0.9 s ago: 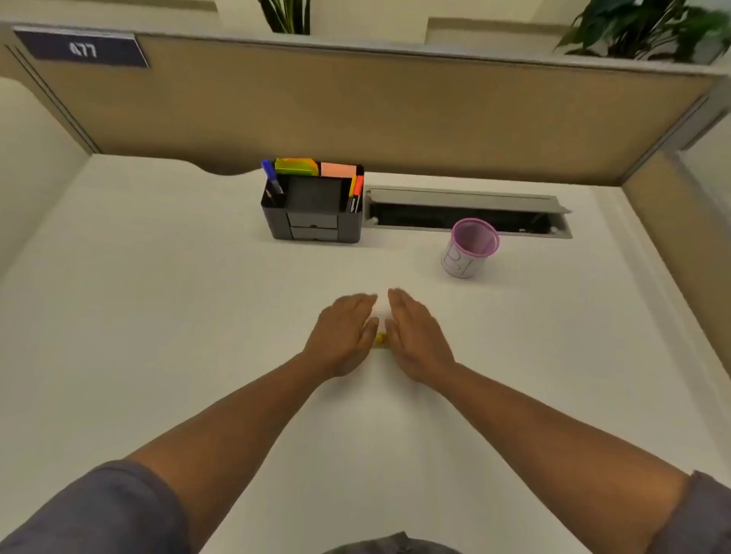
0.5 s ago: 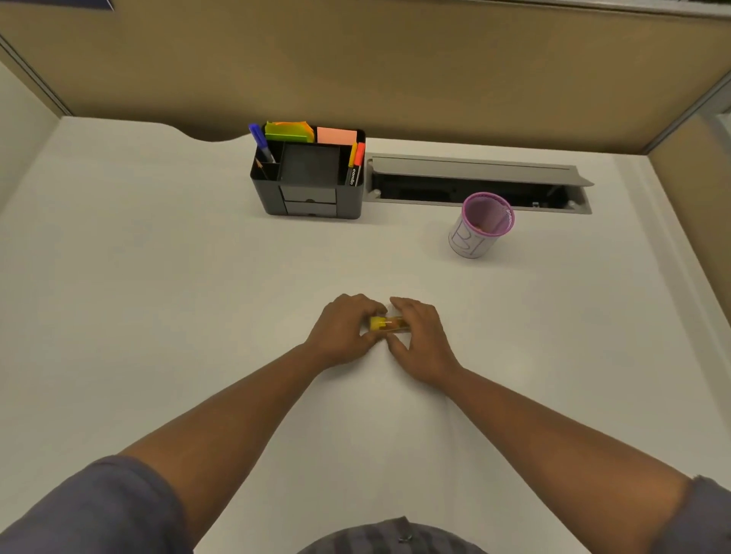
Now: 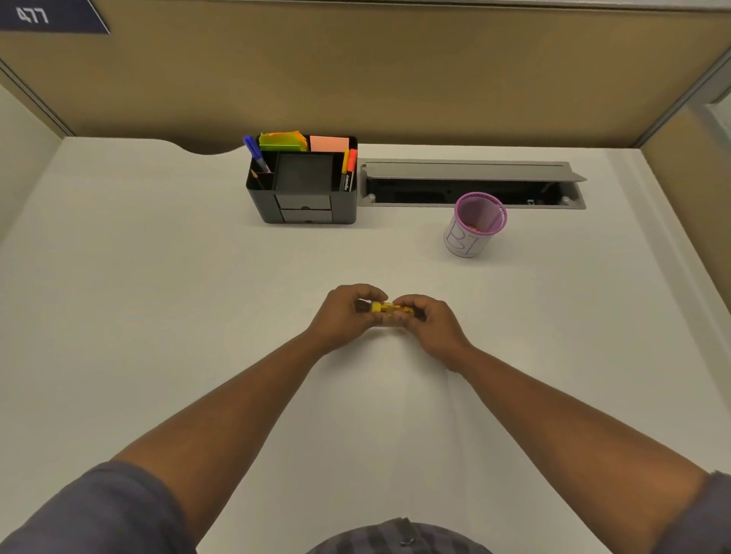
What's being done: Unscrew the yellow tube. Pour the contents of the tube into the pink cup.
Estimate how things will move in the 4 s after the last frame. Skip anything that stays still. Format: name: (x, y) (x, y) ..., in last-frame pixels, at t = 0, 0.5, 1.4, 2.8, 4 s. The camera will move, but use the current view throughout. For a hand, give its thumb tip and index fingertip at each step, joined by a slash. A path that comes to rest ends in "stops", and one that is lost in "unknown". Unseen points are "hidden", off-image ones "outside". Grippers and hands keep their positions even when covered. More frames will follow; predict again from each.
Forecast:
small clear yellowish tube: (397, 310) (397, 310) (397, 306) (497, 221) (495, 197)
yellow screw cap: (376, 307) (376, 304) (365, 296) (386, 272) (385, 272)
left hand: (387, 317)/(383, 302) (374, 313)/(379, 296) (368, 309)/(366, 293) (396, 279)/(389, 274) (397, 278)/(389, 274)
right hand: (396, 315)/(393, 305) (393, 316)/(388, 301) (397, 317)/(391, 302) (498, 221)/(506, 209) (496, 196)/(495, 187)

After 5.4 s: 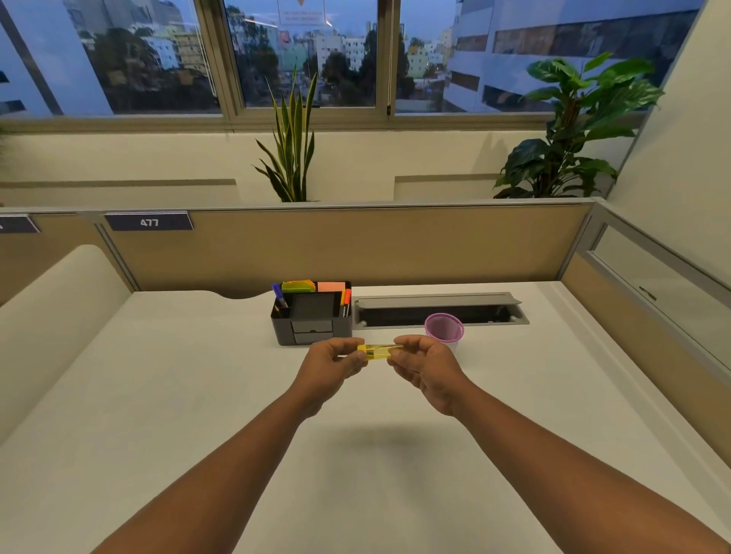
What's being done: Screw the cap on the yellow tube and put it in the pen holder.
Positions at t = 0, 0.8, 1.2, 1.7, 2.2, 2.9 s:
small clear yellowish tube: (382, 352) (376, 348) (375, 353) (363, 357) (341, 321) (317, 313)
yellow screw cap: (363, 351) (359, 347) (356, 349) (348, 351) (324, 316) (302, 311)
left hand: (363, 356)/(365, 345) (355, 350)/(357, 340) (354, 354)/(358, 344) (349, 364)/(347, 345) (314, 385)/(317, 387) (310, 370)/(318, 365)
right hand: (394, 355)/(393, 344) (389, 349)/(384, 343) (385, 357)/(384, 351) (372, 367)/(369, 356) (345, 327)/(344, 318) (325, 316)/(322, 307)

